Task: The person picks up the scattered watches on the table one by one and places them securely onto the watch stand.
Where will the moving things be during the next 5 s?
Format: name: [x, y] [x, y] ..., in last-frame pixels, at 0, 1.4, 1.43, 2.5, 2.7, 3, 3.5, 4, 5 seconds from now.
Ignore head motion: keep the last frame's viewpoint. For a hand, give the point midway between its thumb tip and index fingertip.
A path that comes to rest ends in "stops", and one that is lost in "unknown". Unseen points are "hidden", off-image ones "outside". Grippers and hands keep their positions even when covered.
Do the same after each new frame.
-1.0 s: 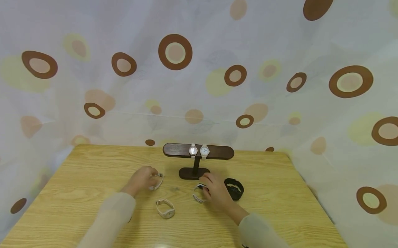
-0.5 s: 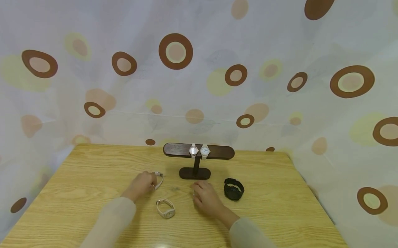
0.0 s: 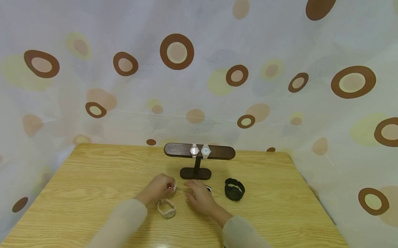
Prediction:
white-dial watch with pale strap: [172, 187] [184, 183] [184, 183] [191, 187] [192, 186] [193, 186] [197, 179] [210, 177] [236, 168]
left hand: [177, 188] [191, 181] [191, 181] [197, 185] [198, 185] [199, 183] [199, 175] [182, 170] [176, 151]
right hand: [190, 186] [193, 183] [193, 183] [196, 183] [197, 184] [197, 184] [201, 178] [214, 175] [239, 167]

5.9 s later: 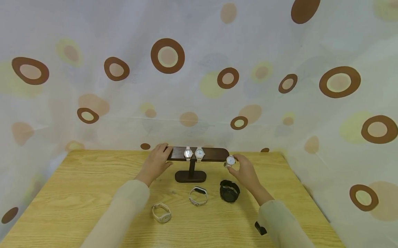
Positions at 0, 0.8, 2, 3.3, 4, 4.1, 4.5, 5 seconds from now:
white-dial watch with pale strap: [231, 161] [227, 155] [222, 153] [221, 154] [216, 153] [215, 153] [213, 154] [211, 154]
right hand: [233, 161] [230, 154] [225, 153] [221, 153] [217, 153] [216, 153] [214, 153] [212, 153]

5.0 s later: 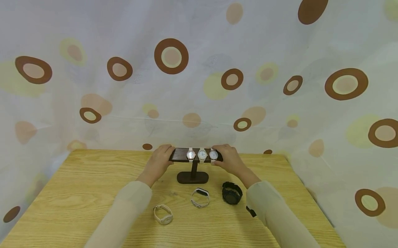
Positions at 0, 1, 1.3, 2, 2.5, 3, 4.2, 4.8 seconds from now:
cream watch with beige strap: [163, 215] [163, 215] [163, 215] [163, 215] [163, 215] [163, 215] hidden [183, 205]
right hand: [215, 155] [215, 155] [215, 155] [215, 155] [211, 170] [199, 186] [185, 208] [187, 202]

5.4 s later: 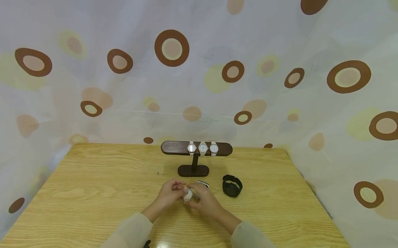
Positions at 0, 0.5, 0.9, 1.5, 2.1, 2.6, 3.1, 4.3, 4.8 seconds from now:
cream watch with beige strap: [188, 195] [192, 190] [202, 183] [225, 172] [232, 168] [234, 162] [233, 154] [231, 149] [230, 149]
left hand: [192, 185] [192, 183] [184, 182] [168, 166] [170, 151] [180, 150] stops
right hand: [191, 192] [195, 187] [205, 181] [226, 170] [234, 165] [236, 159] [235, 153] [232, 148] [233, 148]

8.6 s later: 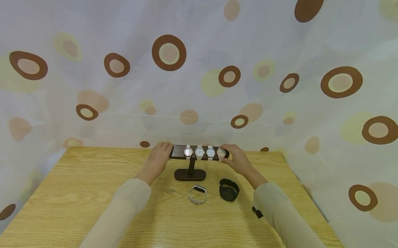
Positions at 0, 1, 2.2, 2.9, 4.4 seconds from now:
fitness band with light strap and black screen: [198, 194] [198, 194] [197, 193] [194, 186] [168, 177]
left hand: [177, 151] [173, 150] [194, 180] [195, 180] [176, 175]
right hand: [223, 153] [221, 156] [207, 185] [199, 182] [212, 171]

